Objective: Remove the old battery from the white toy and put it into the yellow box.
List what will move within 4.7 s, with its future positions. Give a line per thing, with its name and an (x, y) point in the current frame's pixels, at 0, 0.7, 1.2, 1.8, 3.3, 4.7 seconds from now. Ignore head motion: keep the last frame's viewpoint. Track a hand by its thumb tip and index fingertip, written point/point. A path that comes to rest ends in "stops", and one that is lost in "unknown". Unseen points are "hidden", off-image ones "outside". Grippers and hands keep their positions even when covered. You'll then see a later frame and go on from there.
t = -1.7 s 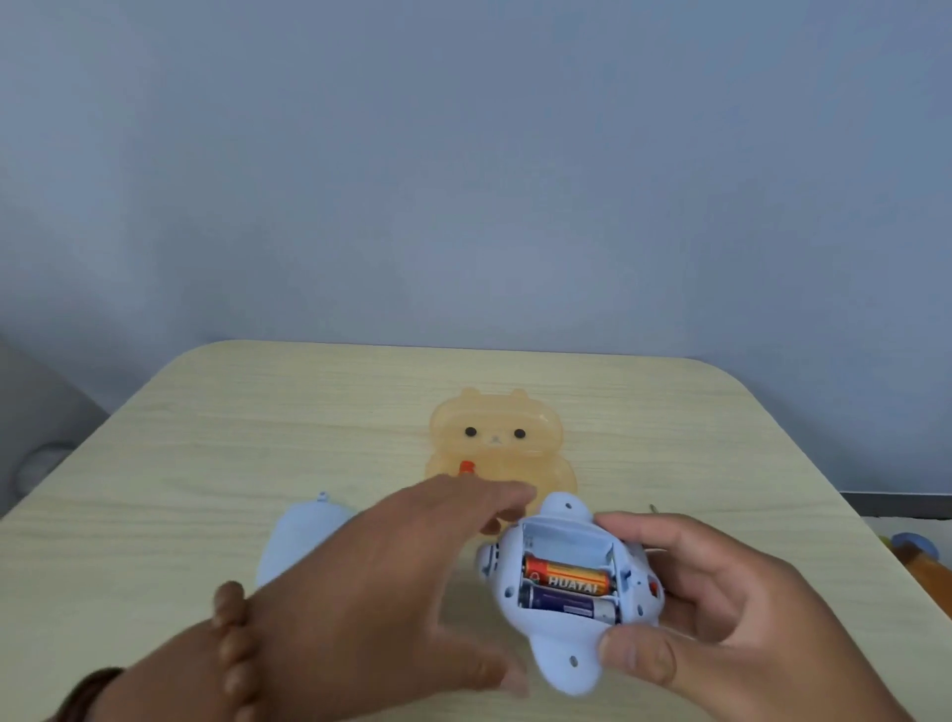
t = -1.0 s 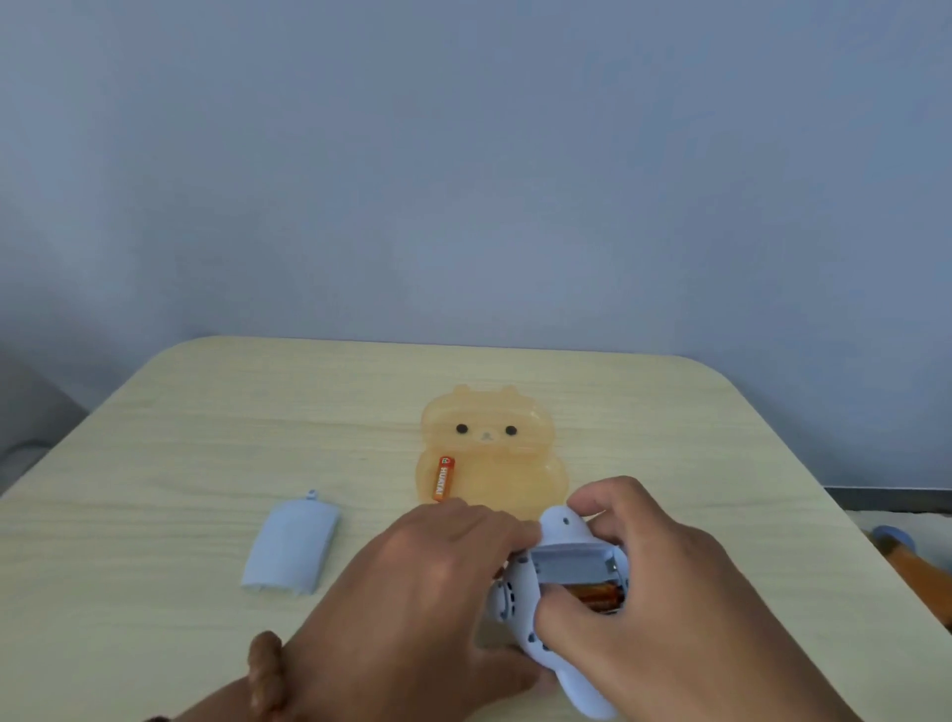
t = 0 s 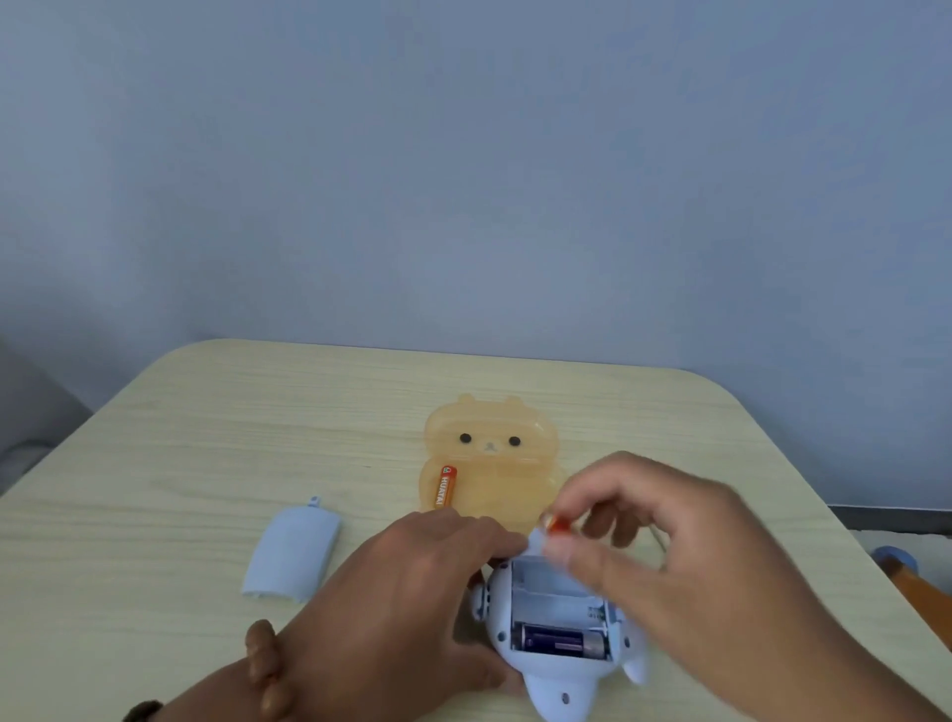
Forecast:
white toy: (559, 622) (556, 610) (556, 615) (564, 616) (586, 606) (553, 593)
orange battery: (558, 525) (475, 467) (467, 486) (474, 495) stops
dark blue battery: (559, 642) (559, 642) (559, 642) (559, 642) hidden (479, 471)
left hand: (531, 678)/(542, 540) (532, 653)/(547, 555) (534, 676)/(553, 554) (525, 672)/(549, 541) (615, 638)/(566, 530) (497, 427)/(504, 421)
right hand: (540, 550)/(545, 519) (450, 506)/(465, 444) (447, 514)/(456, 451) outside/(554, 546) (563, 694)/(543, 511) (562, 702)/(551, 525)

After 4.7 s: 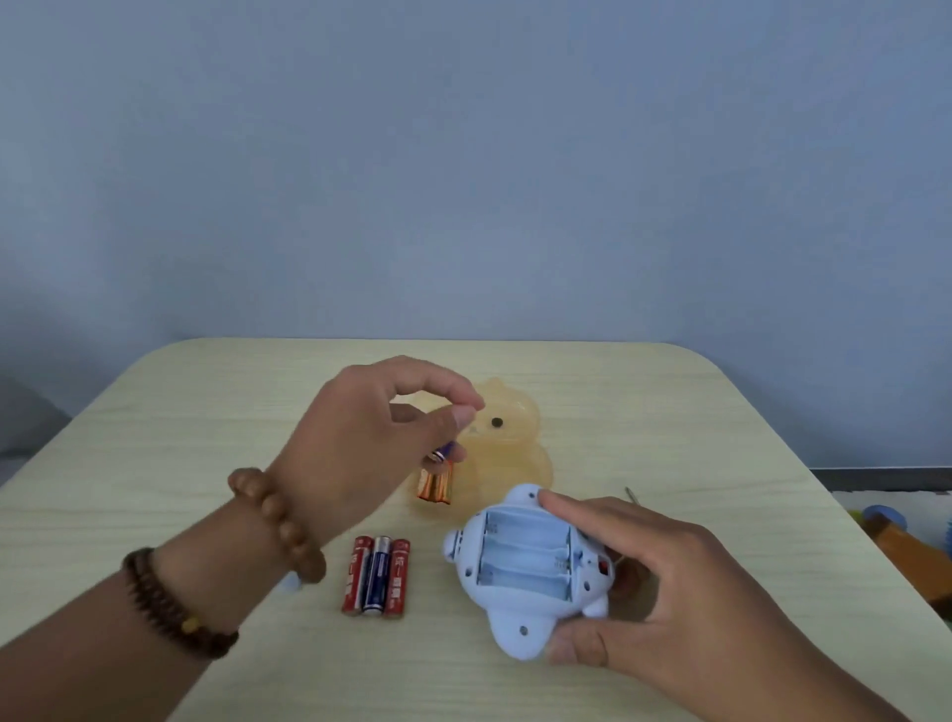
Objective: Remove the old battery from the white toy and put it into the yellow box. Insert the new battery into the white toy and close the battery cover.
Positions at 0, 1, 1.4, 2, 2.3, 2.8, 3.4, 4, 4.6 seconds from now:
dark blue battery: (442, 451) (464, 490) stops
red battery: (357, 575) (357, 575) (357, 575) (367, 524) (429, 519) (527, 511) (526, 518) (537, 532) (524, 536)
left hand: (468, 408)/(474, 401) (469, 512)/(475, 447) (351, 590)/(369, 536) (380, 581)/(408, 513) (499, 495)/(517, 463) (528, 525)/(554, 498) (535, 528)/(551, 509) (531, 533)/(539, 532) (550, 688)/(554, 509)
right hand: (539, 671)/(525, 501) (536, 667)/(524, 497) (537, 668)/(525, 503) (540, 665)/(529, 501) (533, 667)/(525, 499) (528, 653)/(518, 491) (526, 652)/(512, 500) (532, 668)/(522, 498) (562, 540)/(537, 496)

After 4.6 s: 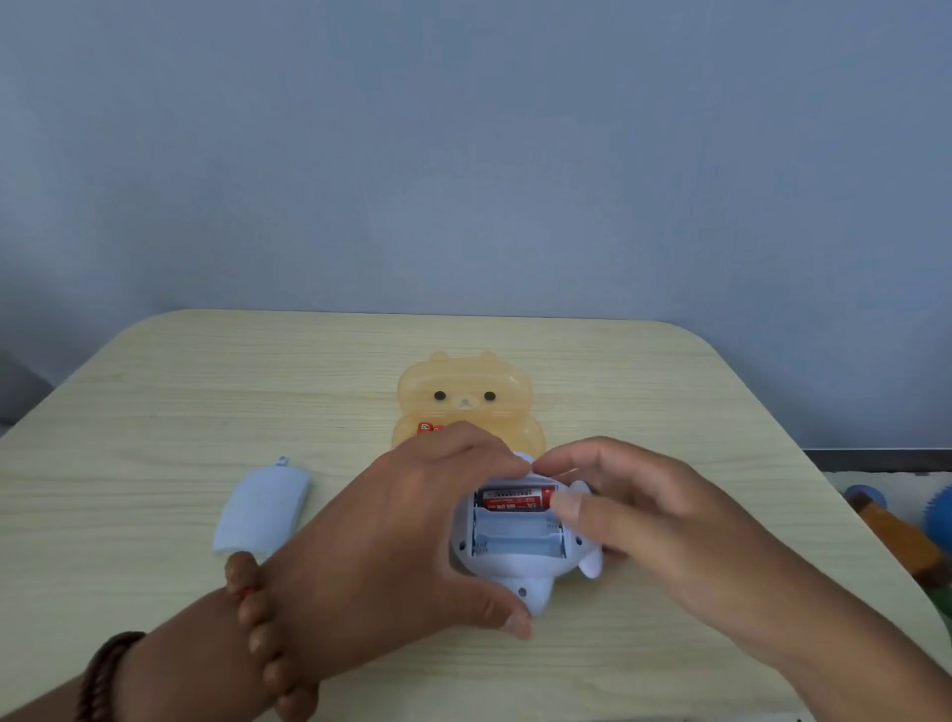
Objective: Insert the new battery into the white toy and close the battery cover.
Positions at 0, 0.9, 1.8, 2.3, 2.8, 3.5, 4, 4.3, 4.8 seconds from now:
dark blue battery: hidden hidden (372, 458) (481, 520) (512, 518) (526, 531) (510, 533) (517, 537) (509, 548)
left hand: (539, 646)/(546, 476) (544, 651)/(546, 475) (408, 510)/(410, 462) (482, 497)/(503, 497) (527, 528)/(513, 514) (541, 524)/(518, 517) (532, 503)/(505, 476) (512, 533)/(491, 474) (501, 518)/(472, 446)
right hand: (554, 505)/(530, 463) (543, 601)/(533, 478) (543, 600)/(536, 480) (540, 603)/(530, 478) (539, 606)/(525, 481) (538, 607)/(523, 480) (539, 607)/(524, 484) stops

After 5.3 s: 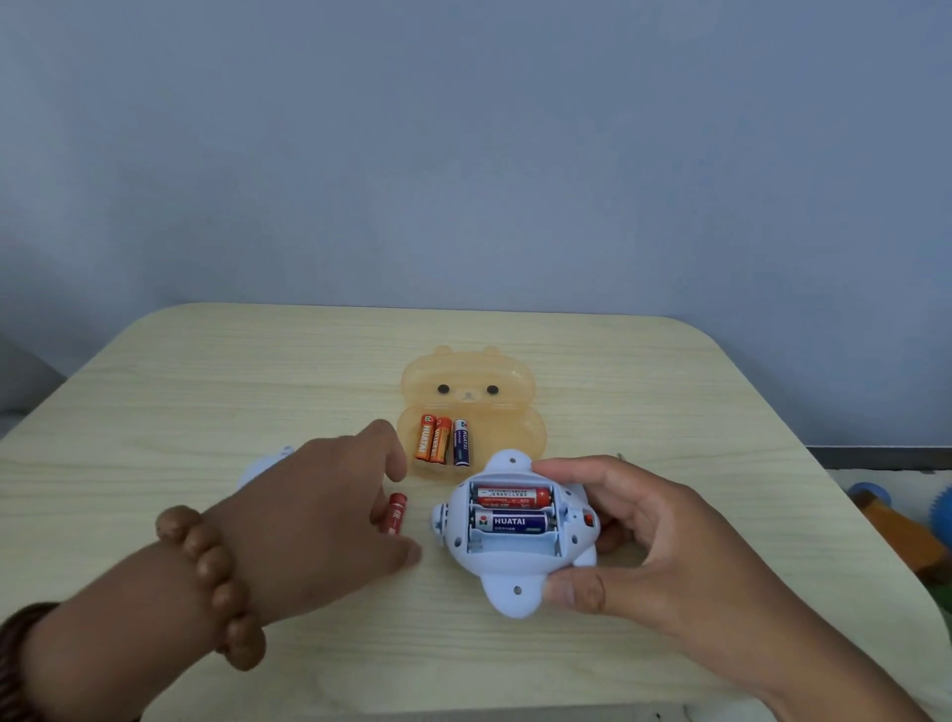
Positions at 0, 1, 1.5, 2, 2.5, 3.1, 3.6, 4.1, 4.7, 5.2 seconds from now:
red battery: (393, 515) (527, 526) (544, 552) (524, 563) (518, 564) (523, 552) stops
white battery cover: (263, 467) (263, 467) (263, 467) (263, 467) (263, 467) (263, 467) (282, 496) (512, 455) (514, 481) (507, 493)
left hand: (425, 547)/(405, 476) (536, 538)/(564, 521) (553, 543)/(564, 535) (552, 623)/(537, 491) (555, 625)/(533, 500) (547, 626)/(530, 496) (319, 485)/(247, 468) (524, 482)/(535, 414) (525, 519)/(543, 438) (533, 538)/(550, 448)
right hand: (539, 599)/(532, 475) (539, 595)/(530, 468) (543, 604)/(529, 473) (556, 527)/(527, 476) (549, 541)/(529, 479) (528, 600)/(517, 476) (519, 602)/(521, 476) (523, 604)/(523, 478) (523, 609)/(523, 481) (522, 600)/(520, 479)

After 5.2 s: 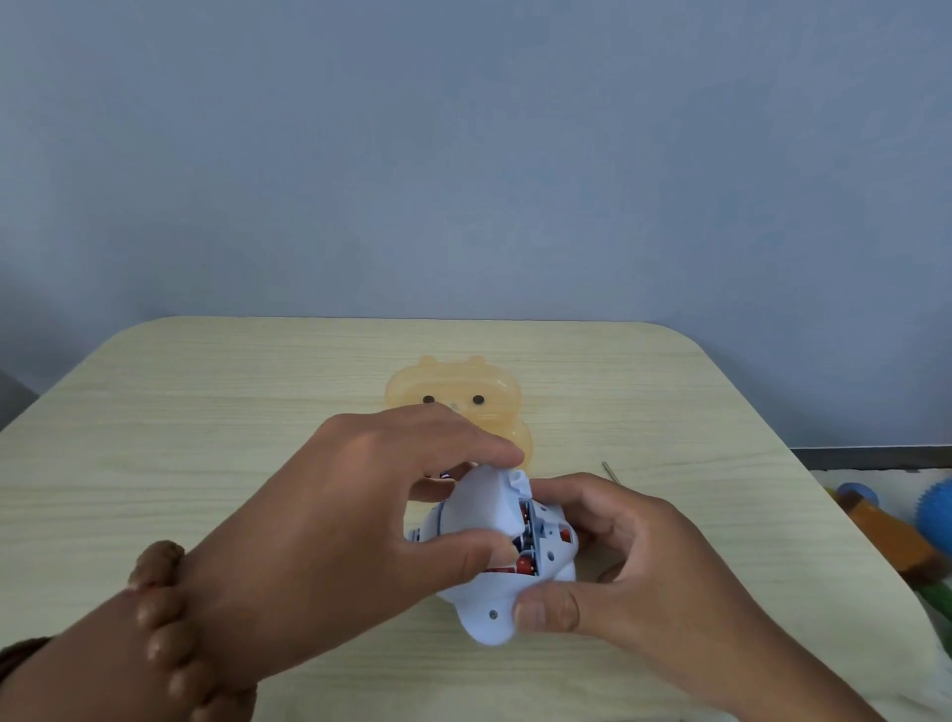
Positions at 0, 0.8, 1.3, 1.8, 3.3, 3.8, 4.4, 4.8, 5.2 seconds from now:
white toy: (495, 558) (507, 557) (507, 562) (505, 559) (496, 567) (501, 564) (500, 566) (513, 572) (513, 562)
white battery cover: (483, 511) (500, 528) (501, 535) (498, 536) (497, 552) stops
small black-handled screwdriver: (610, 472) (610, 472) (610, 472) (610, 472) (610, 472) (633, 481) (608, 529) (584, 509) (567, 521)
left hand: (516, 554)/(532, 460) (529, 590)/(534, 479) (531, 591)/(531, 503) (532, 582)/(526, 500) (510, 607)/(510, 513) (519, 605)/(526, 509) (518, 596)/(534, 508) (514, 596)/(541, 520) (524, 591)/(551, 503)
right hand: (506, 618)/(504, 491) (516, 622)/(514, 507) (509, 622)/(509, 495) (513, 618)/(508, 505) (616, 496)/(628, 470) (643, 488)/(641, 488) (637, 526)/(613, 538) (591, 481)/(570, 503) (545, 462)/(561, 491)

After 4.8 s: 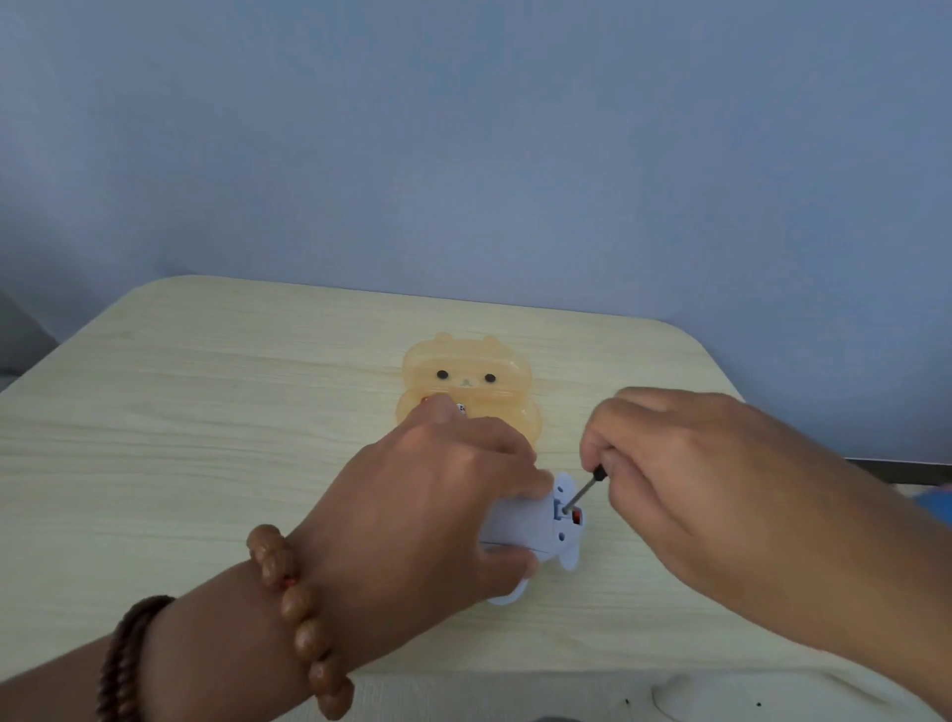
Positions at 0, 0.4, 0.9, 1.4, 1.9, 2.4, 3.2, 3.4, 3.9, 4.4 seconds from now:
small black-handled screwdriver: (595, 478) (581, 485) (589, 465) (579, 490) (571, 488) (575, 484) (590, 461) (577, 479) (595, 453) (588, 463)
right hand: (605, 451)/(584, 470) (569, 428)/(578, 457) (567, 455)/(515, 436) (557, 449)/(517, 376) (542, 451)/(521, 427) (544, 442)/(514, 390) (577, 473)/(500, 394) (546, 440)/(501, 401) (565, 462)/(498, 403) (589, 471)/(517, 442)

